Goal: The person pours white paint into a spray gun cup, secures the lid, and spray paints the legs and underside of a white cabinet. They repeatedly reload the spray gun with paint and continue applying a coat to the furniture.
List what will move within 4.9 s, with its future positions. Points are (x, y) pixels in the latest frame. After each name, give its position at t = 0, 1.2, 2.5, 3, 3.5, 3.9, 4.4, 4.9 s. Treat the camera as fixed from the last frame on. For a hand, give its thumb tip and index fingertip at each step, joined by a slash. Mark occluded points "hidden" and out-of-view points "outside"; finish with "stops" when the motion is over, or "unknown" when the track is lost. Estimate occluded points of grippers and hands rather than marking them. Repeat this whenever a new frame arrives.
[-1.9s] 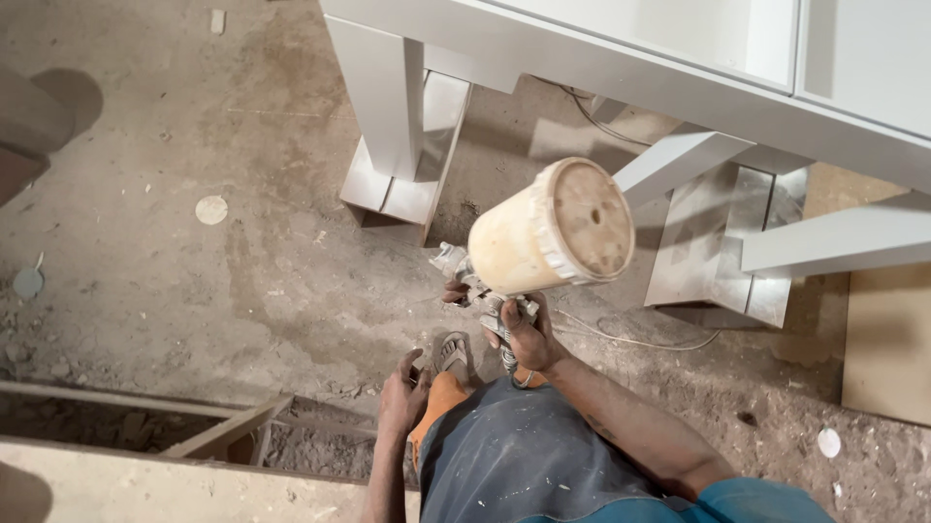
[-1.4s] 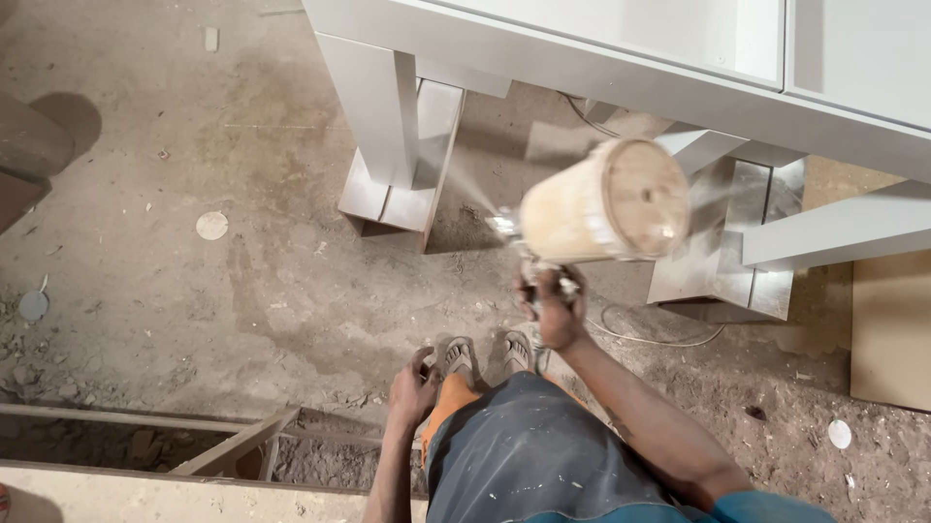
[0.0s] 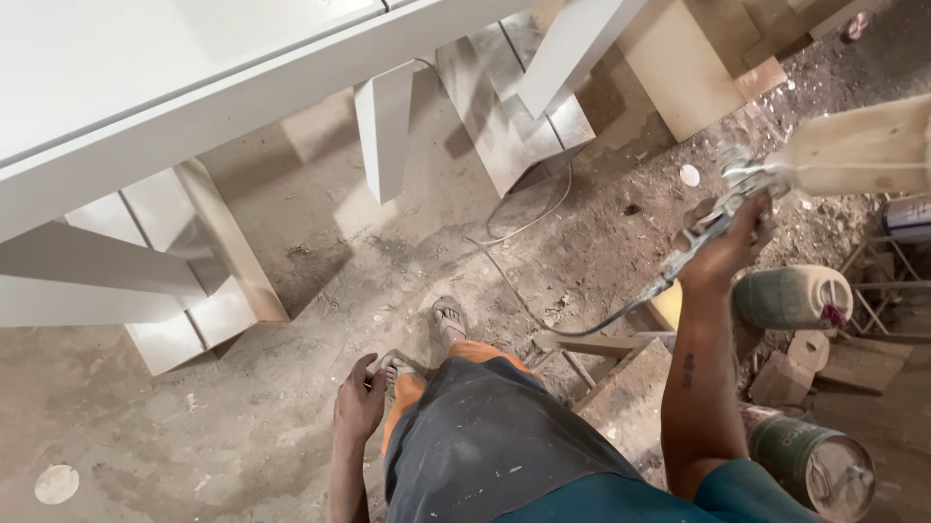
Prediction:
spray gun with plastic paint cup: (786, 171) (420, 270) (725, 141) (843, 86) (856, 68) (714, 128) (439, 194) (325, 243)
round plastic paint cup lid: hidden (495, 166) hidden hidden hidden (845, 40) (518, 46) (367, 97)
left hand: (381, 370)/(372, 353) (347, 423)/(337, 407) (395, 351)/(387, 336) (430, 312)/(420, 296) (436, 311)/(426, 297) (419, 331)/(410, 316) (374, 386)/(366, 372) (358, 417)/(348, 403)
right hand: (762, 195)/(734, 189) (433, 312)/(407, 321) (720, 175)/(685, 175) (827, 110)/(803, 116) (853, 79)/(828, 83) (706, 164)/(677, 164) (460, 242)/(422, 244) (348, 289)/(325, 293)

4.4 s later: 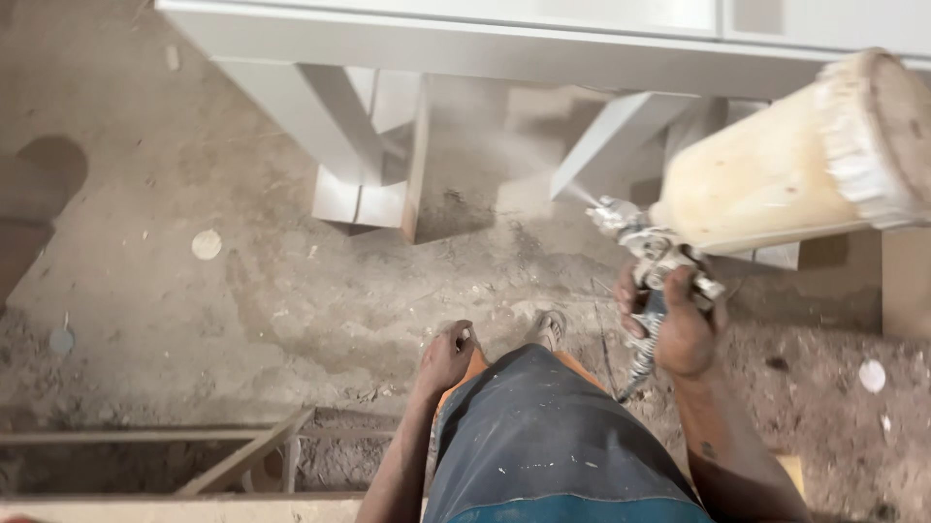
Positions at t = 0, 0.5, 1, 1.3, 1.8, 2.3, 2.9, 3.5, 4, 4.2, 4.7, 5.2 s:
spray gun with plastic paint cup: (687, 221) (567, 200) (905, 307) outside outside outside outside outside outside outside outside (926, 314)
round plastic paint cup lid: (895, 134) (710, 103) hidden hidden hidden hidden outside outside outside outside outside outside
left hand: (470, 338)/(470, 323) (440, 352)/(439, 336) (487, 336)/(489, 318) (523, 326)/(523, 310) (584, 320)/(583, 305) (609, 321)/(605, 307) (620, 319)/(615, 305) (619, 318)/(615, 305) (617, 322)/(611, 308) (617, 321)/(612, 306) (616, 319)/(614, 305) (578, 326)/(575, 311)
right hand: (679, 272)/(631, 253) (562, 247)/(530, 239) (880, 351)/(815, 335) outside outside outside outside outside outside outside outside (908, 347)/(856, 326)

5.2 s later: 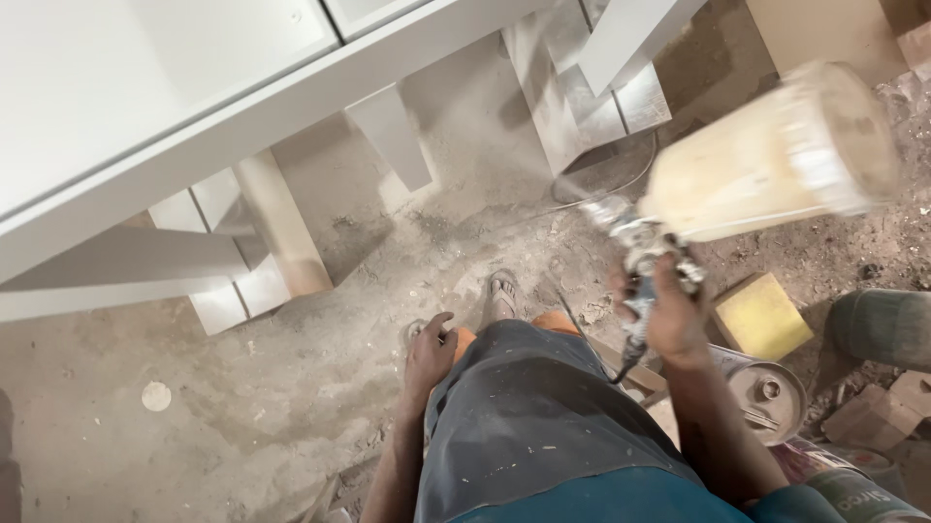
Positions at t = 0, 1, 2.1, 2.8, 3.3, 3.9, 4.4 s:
spray gun with plastic paint cup: (678, 211) (473, 291) (572, 322) (537, 303) (457, 360) (357, 387) (317, 398)
round plastic paint cup lid: (851, 134) (564, 202) (647, 287) (590, 258) (513, 291) (362, 316) (307, 333)
left hand: (453, 332)/(449, 314) (388, 381)/(385, 363) (373, 377)/(373, 359) (375, 375)/(375, 358) (356, 390)/(356, 371) (345, 448)/(337, 428) (291, 497)/(283, 475)
right hand: (672, 257)/(630, 249) (468, 339)/(452, 322) (553, 352)/(540, 360) (526, 342)/(514, 342) (455, 396)/(449, 409) (359, 430)/(362, 412) (335, 424)/(345, 423)

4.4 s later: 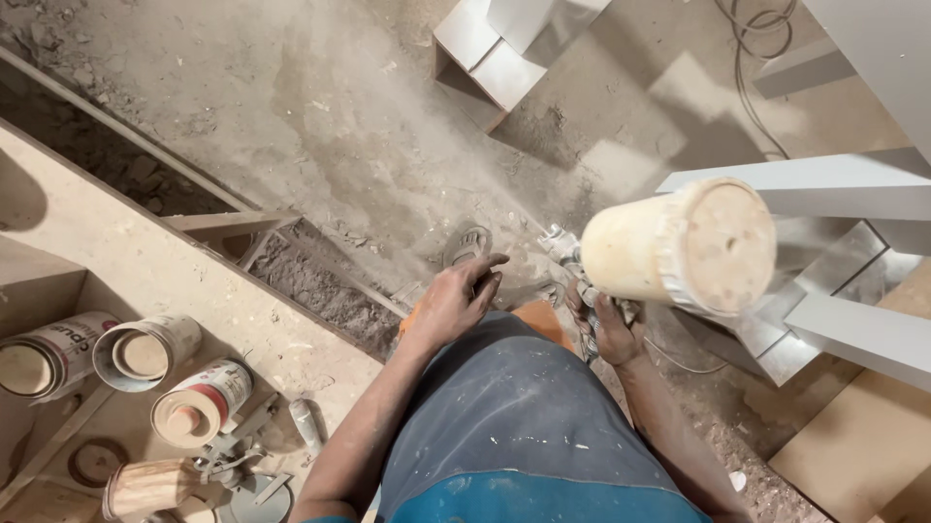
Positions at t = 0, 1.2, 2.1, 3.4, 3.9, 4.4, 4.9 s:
spray gun with plastic paint cup: (611, 261) (390, 193) (403, 200) (482, 209) (574, 257) (679, 268) (671, 193)
round plastic paint cup lid: (724, 245) (368, 130) (389, 135) (559, 158) (715, 260) (795, 280) (738, 165)
left hand: (499, 277)/(505, 254) (380, 223)/(370, 204) (389, 227)/(380, 200) (381, 261)/(358, 238) (399, 262)/(384, 240) (407, 276)/(402, 259) (417, 273)/(411, 256)
right hand: (598, 295)/(584, 296) (402, 241)/(404, 214) (408, 247)/(418, 214) (477, 261)/(462, 253) (549, 306)/(522, 253) (650, 290)/(626, 277) (648, 208)/(622, 214)

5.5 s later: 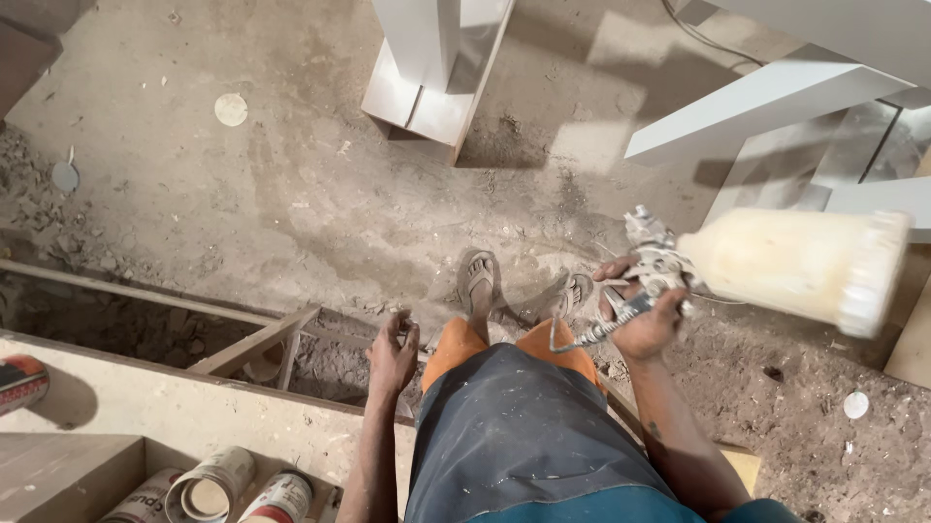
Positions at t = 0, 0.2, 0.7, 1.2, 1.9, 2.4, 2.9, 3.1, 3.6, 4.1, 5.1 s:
spray gun with plastic paint cup: (706, 266) (646, 224) (596, 178) (531, 260) (554, 239) (590, 224) (582, 248) (598, 281) (522, 364) (558, 437) outside
round plastic paint cup lid: (880, 273) (746, 198) (641, 132) (547, 220) (527, 224) (531, 188) (569, 295) (558, 347) (509, 451) outside outside
left hand: (417, 326)/(408, 309) (415, 322)/(407, 308) (417, 318)/(409, 305) (489, 319)/(433, 223) (591, 229)/(551, 178) (602, 160)/(524, 151) (660, 300)/(598, 267) (630, 346)/(567, 336) (554, 490)/(491, 517) outside outside
right hand: (673, 288)/(623, 267) (627, 245)/(602, 242) (578, 205)/(559, 202) (515, 290)/(509, 266) (563, 259)/(558, 244) (578, 254)/(575, 248) (588, 279)/(578, 274) (589, 305)/(573, 302) (584, 411)/(558, 400) (586, 445)/(573, 440) (526, 514)/outside

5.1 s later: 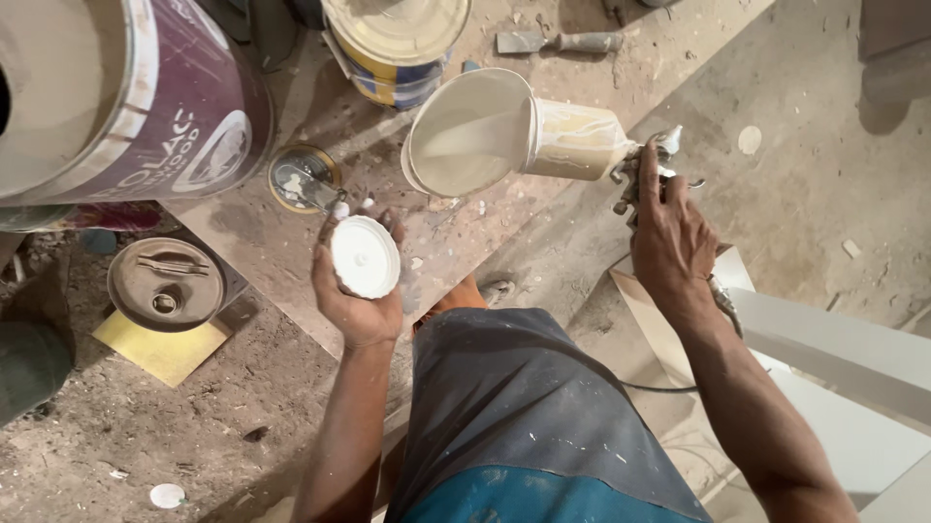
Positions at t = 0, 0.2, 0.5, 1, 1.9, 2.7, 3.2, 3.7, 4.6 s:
spray gun with plastic paint cup: (604, 148) (609, 127) (613, 117) (603, 147) (625, 322) (663, 281) (656, 286) (656, 292) (677, 296)
round plastic paint cup lid: (365, 257) (378, 262) (402, 265) (433, 218) stops
left hand: (319, 247)/(339, 205) (344, 250)/(356, 217) (371, 248)/(387, 227) (396, 230)/(385, 222) (615, 296)/(628, 251) (627, 299)/(621, 295) (630, 306)/(621, 306) (633, 306)/(622, 306) (637, 300)/(642, 266)
right hand: (656, 214)/(656, 144) (667, 188)/(660, 123) (676, 180)/(666, 111) (595, 217)/(619, 169) (608, 300)/(622, 284) (622, 311)/(642, 303) (625, 310)/(649, 301) (619, 312)/(645, 303) (633, 312)/(655, 304)

